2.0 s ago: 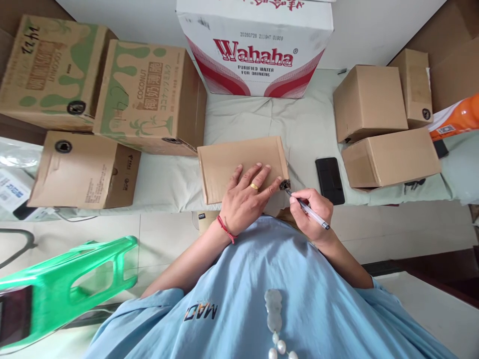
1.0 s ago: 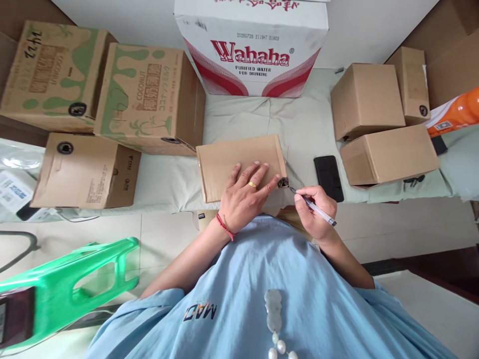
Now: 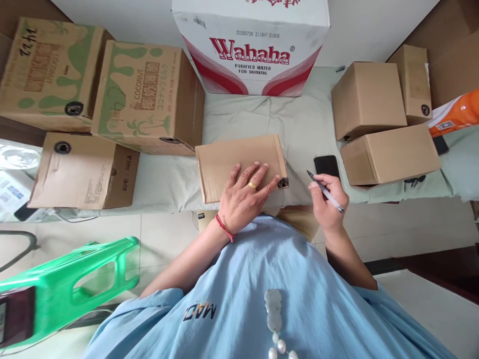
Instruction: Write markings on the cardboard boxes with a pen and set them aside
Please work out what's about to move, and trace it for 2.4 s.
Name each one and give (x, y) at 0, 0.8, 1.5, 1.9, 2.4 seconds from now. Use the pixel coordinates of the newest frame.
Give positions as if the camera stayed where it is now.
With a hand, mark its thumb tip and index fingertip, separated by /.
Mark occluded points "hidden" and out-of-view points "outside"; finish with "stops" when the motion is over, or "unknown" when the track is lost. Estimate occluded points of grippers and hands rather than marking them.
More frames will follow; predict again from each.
pen with black grip: (326, 191) (291, 180) stops
black smartphone: (327, 171) (326, 176) (321, 187) (292, 192) (284, 199)
right hand: (312, 184)/(310, 180) (318, 191)/(338, 179) (315, 199)/(333, 186) (283, 208)/(310, 184) (276, 212)/(302, 186)

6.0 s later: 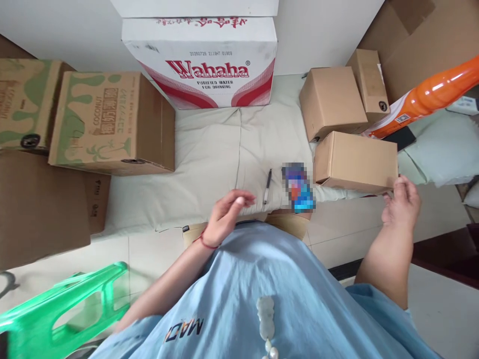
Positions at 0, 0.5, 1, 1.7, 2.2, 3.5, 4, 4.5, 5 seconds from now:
long plain cardboard box: (356, 162) (372, 170) (251, 165) (227, 178) (224, 186) (233, 176) (234, 177) (237, 191) (222, 189)
left hand: (243, 197)/(253, 198) (333, 197)/(336, 165) (213, 228)/(195, 193) (169, 227)/(177, 204) (180, 213)/(186, 199) (188, 214)/(181, 199) (187, 221)/(182, 206) (182, 225)/(182, 212) (187, 219)/(181, 208)
right hand: (392, 176)/(395, 179) (394, 200)/(399, 203) (302, 217)/(307, 189) (266, 185)/(269, 183) (258, 193)/(261, 184) (285, 193)/(268, 181) (292, 191)/(283, 185) (283, 211)/(282, 193) (262, 216)/(262, 190)

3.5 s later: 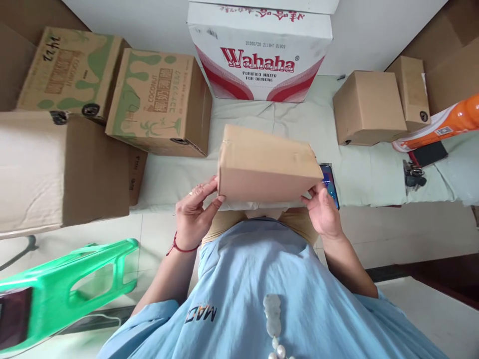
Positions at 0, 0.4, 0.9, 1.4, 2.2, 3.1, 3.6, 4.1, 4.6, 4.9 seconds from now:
long plain cardboard box: (269, 167) (271, 168) (272, 182) (254, 178) (267, 176) (242, 177) (261, 187) (240, 188) (249, 189) (256, 205)
left hand: (226, 198)/(220, 183) (227, 203)/(231, 188) (222, 206)/(228, 194) (225, 202)/(215, 191) (230, 212)/(229, 196) (211, 207)/(205, 196) (232, 210)/(230, 201) (189, 206)/(193, 191) (243, 236)/(217, 149) (252, 251)/(237, 164)
right hand: (324, 189)/(301, 177) (325, 189)/(313, 183) (314, 208)/(313, 190) (292, 209)/(294, 185) (306, 199)/(300, 186) (288, 219)/(287, 182) (290, 233)/(290, 210) (293, 207)/(288, 187) (303, 181)/(294, 175) (297, 175)/(294, 176)

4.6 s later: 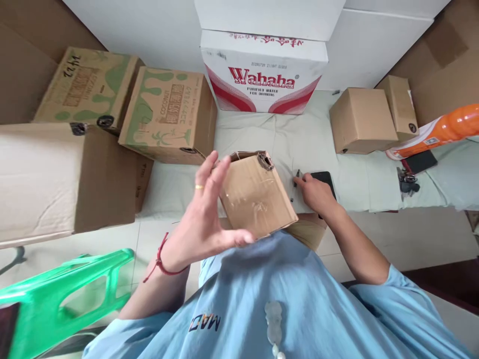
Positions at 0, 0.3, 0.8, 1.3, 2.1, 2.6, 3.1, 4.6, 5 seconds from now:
pen with black grip: (296, 179) (294, 181) (323, 188) (332, 208) (315, 195) (352, 182) (334, 163) (355, 193) (311, 198)
long plain cardboard box: (256, 194) (262, 209) (265, 216) (267, 177) (265, 202) (280, 201) (281, 202) (282, 201) (254, 198)
left hand: (253, 238)/(229, 157) (260, 254)/(247, 171) (259, 238)/(235, 174) (266, 237)/(254, 209) (291, 247)/(284, 198) (300, 243)/(302, 206) (301, 244)/(303, 206) (300, 242)/(299, 207) (265, 238)/(268, 207)
right hand: (305, 187)/(295, 181) (298, 181)/(295, 182) (307, 180)/(303, 182) (320, 195)/(308, 195) (294, 194)/(292, 182) (344, 164)/(329, 161) (298, 162)/(295, 167) (323, 174)/(323, 168) (311, 189)/(302, 181)

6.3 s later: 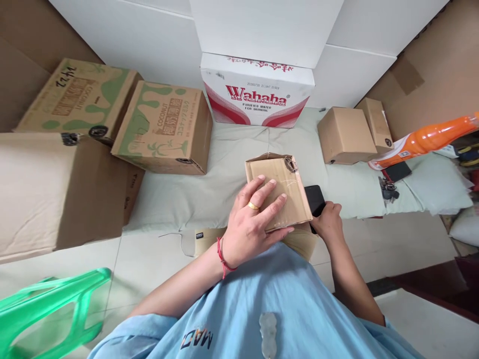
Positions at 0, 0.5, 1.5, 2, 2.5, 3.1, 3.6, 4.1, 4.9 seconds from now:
black smartphone: (315, 201) (329, 204) (333, 205) (319, 199) stops
long plain cardboard box: (278, 193) (274, 190) (231, 201) (231, 207) (174, 150) (156, 248) (148, 212) stops
left hand: (291, 228)/(287, 198) (290, 225)/(287, 198) (190, 240)/(187, 205) (211, 230)/(206, 216) (158, 198)/(166, 176) (145, 283)/(147, 266) (168, 256)/(138, 266) unknown
right hand: (305, 212)/(321, 206) (300, 203)/(333, 189) (322, 211)/(342, 204) (310, 202)/(326, 196) (329, 199)/(330, 196) (320, 191)/(318, 192) (339, 190)/(345, 185) (335, 153)/(377, 142) (344, 167)/(376, 151)

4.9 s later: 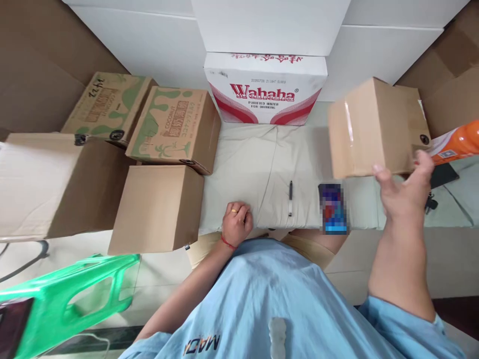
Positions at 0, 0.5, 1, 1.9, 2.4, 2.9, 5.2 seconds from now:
squarish plain cardboard box: (374, 130) (249, 193) (265, 188) (248, 216) (240, 210) (250, 226) (245, 203)
left hand: (250, 211)/(251, 211) (223, 206)/(229, 204) (248, 223)/(242, 197) (194, 234)/(231, 224) (191, 215)/(206, 208) (203, 226)/(210, 226) (227, 202)/(226, 199)
right hand: (361, 170)/(406, 151) (264, 234)/(283, 192) (284, 208)/(286, 198) (285, 231)/(288, 202) (271, 251)/(264, 232) (295, 246)/(309, 208) (294, 283)/(276, 231)

